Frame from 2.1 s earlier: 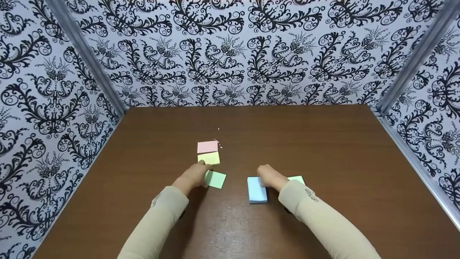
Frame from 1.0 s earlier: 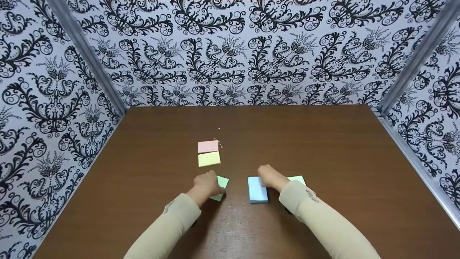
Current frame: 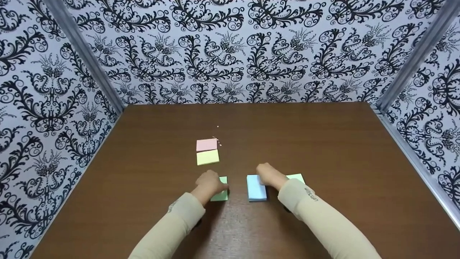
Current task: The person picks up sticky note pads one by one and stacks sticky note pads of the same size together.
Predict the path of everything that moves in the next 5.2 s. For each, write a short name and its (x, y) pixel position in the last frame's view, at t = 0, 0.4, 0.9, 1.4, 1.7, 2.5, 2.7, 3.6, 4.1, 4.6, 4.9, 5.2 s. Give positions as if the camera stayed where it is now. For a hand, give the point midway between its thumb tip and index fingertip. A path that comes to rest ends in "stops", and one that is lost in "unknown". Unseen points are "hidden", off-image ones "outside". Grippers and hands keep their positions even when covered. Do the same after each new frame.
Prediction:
small green sticky note pad: (219, 189) (219, 189) (224, 186) (246, 185) (255, 186) stops
left hand: (222, 186) (225, 187) (228, 183) (250, 186) (258, 184) (253, 183) (250, 188) (254, 190) (254, 189) (254, 188) (239, 180) (211, 170)
right hand: (264, 180) (264, 179) (264, 181) (262, 178) (262, 170) (264, 170) (264, 171) stops

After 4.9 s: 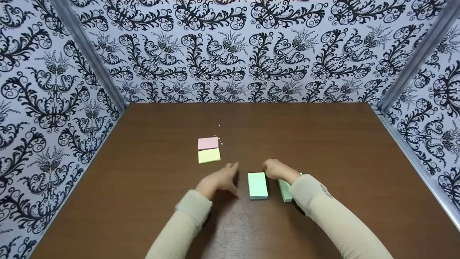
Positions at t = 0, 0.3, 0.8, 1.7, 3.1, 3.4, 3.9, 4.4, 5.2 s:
yellow sticky note pad: (209, 155) (209, 155) (209, 156) (213, 171) (217, 177) (219, 176) (219, 177) (223, 178) (223, 179)
left hand: (240, 179) (212, 168) (207, 164) (207, 177) (218, 177) (223, 178) (224, 180) (226, 182) (201, 174)
right hand: (267, 171) (267, 172) (267, 172) (267, 171) (267, 171) (267, 171) (266, 171) (266, 171) (221, 174)

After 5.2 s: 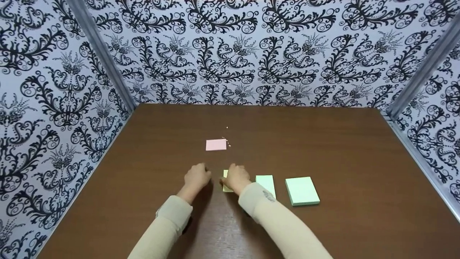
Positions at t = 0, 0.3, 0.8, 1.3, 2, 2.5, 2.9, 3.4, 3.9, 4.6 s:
yellow sticky note pad: (231, 181) (230, 180) (230, 181) (248, 164) (267, 186) stops
left hand: (209, 175) (206, 175) (205, 177) (222, 189) (258, 203) (258, 207) (259, 208) (260, 205) (260, 204) (258, 211)
right hand: (228, 176) (227, 175) (228, 176) (247, 162) (263, 180) (261, 182) (260, 188) stops

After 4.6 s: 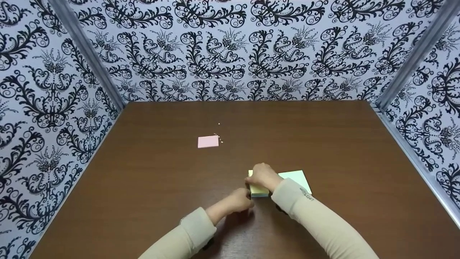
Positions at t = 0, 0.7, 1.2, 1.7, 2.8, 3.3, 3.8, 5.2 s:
pink sticky note pad: (208, 141) (208, 141) (208, 141) (207, 140) (211, 165) (217, 171) (225, 182) (227, 184)
left hand: (251, 206) (252, 204) (220, 179) (213, 153) (213, 167) (218, 176) (226, 186) (226, 188)
right hand: (252, 183) (250, 178) (254, 169) (271, 183) (277, 183) stops

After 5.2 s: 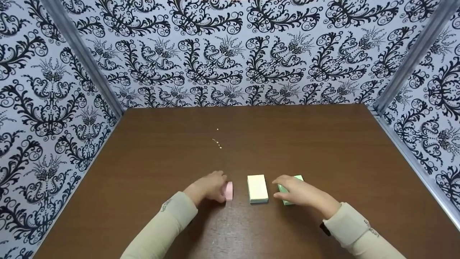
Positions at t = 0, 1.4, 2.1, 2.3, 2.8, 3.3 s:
pink sticky note pad: (226, 190) (258, 186) stops
left hand: (225, 194) (260, 190) stops

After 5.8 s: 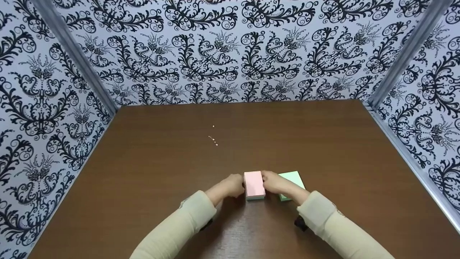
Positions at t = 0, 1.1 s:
left hand: (242, 193) (242, 205)
right hand: (261, 178) (261, 188)

